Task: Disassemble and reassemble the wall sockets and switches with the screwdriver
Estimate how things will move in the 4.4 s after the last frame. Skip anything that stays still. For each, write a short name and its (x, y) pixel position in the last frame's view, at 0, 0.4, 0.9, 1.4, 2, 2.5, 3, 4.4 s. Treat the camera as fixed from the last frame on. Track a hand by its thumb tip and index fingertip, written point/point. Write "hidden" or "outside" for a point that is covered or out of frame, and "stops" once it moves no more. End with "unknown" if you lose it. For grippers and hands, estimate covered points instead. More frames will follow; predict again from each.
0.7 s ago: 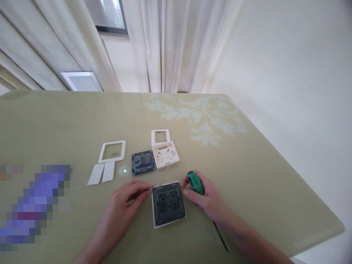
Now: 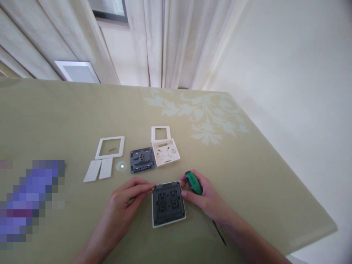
green-handled screwdriver: (203, 202) (204, 202) (204, 202) (204, 202) (203, 167) (199, 164) (199, 164) (190, 177)
small metal screw: (155, 187) (154, 188) (156, 200) (156, 197) hidden hidden hidden (159, 205)
left hand: (149, 188)/(157, 187) (149, 189)/(157, 189) (152, 201)/(157, 204) (153, 199)/(157, 201) (152, 201)/(161, 202) (150, 205)/(161, 203) (158, 206)/(162, 207) (162, 214)/(164, 184)
right hand: (180, 192)/(182, 181) (180, 193)/(180, 182) (180, 193)/(180, 182) (182, 188)/(181, 180) (191, 141)/(179, 140) (185, 145)/(176, 142) (185, 147)/(177, 142) (184, 165)/(187, 145)

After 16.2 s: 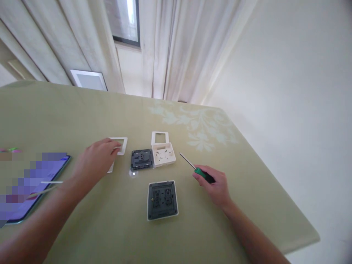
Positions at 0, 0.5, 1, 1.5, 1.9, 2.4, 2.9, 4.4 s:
green-handled screwdriver: (197, 169) (198, 172) (200, 171) (200, 171) (200, 171) (200, 171) (200, 171) (207, 209)
dark switch module in white box: (162, 200) (162, 200) (162, 200) (162, 200) (164, 202) (165, 204) (165, 207) (162, 213)
small metal screw: hidden hidden (175, 194) hidden hidden hidden hidden (172, 205)
left hand: (121, 148)/(125, 152) (134, 148)/(133, 150) (172, 189)/(176, 195) (173, 194)/(176, 199) (172, 197)/(173, 204) (174, 198)/(171, 204) (174, 199)/(177, 186) (158, 224)/(165, 192)
right hand: (194, 175)/(193, 170) (196, 176)/(194, 173) (197, 174)/(195, 172) (197, 174)/(195, 172) (197, 174)/(195, 172) (197, 175)/(196, 172) (197, 175)/(195, 172) (210, 210)/(207, 207)

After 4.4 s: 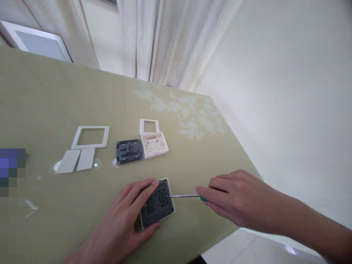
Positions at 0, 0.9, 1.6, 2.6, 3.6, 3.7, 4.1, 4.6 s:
green-handled screwdriver: (202, 197) (190, 198) hidden (182, 200) hidden hidden hidden (183, 195)
right hand: (206, 198)/(201, 194) (191, 222)/(198, 220) (175, 218)/(184, 209) (175, 226)/(187, 216) (175, 237)/(191, 224) unknown

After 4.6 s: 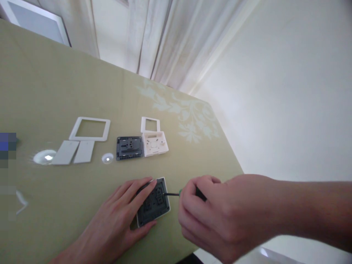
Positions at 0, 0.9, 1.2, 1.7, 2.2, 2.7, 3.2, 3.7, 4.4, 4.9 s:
green-handled screwdriver: (186, 194) (192, 194) (187, 192) (183, 188) (186, 185) (186, 182) (184, 187) (177, 190) (184, 181) hidden
dark switch module in white box: (152, 202) (151, 202) (151, 201) (152, 202) (152, 200) (154, 198) (158, 216) (151, 215) (159, 200) (155, 189)
left hand: (147, 212)/(157, 183) (149, 211)/(156, 181) (146, 211)/(156, 181) (146, 212)/(156, 181) (144, 209)/(155, 179) (147, 199)/(154, 173) (145, 194)/(143, 166) outside (136, 191)/(141, 160) (147, 195)/(152, 171)
right hand: (185, 218)/(188, 210) (195, 197)/(214, 203) (192, 215)/(194, 208) (191, 195)/(189, 192) (189, 185)/(190, 179) (188, 185)/(194, 182) (190, 181)/(187, 175) (184, 186)/(182, 181) (191, 171)/(193, 176) unknown

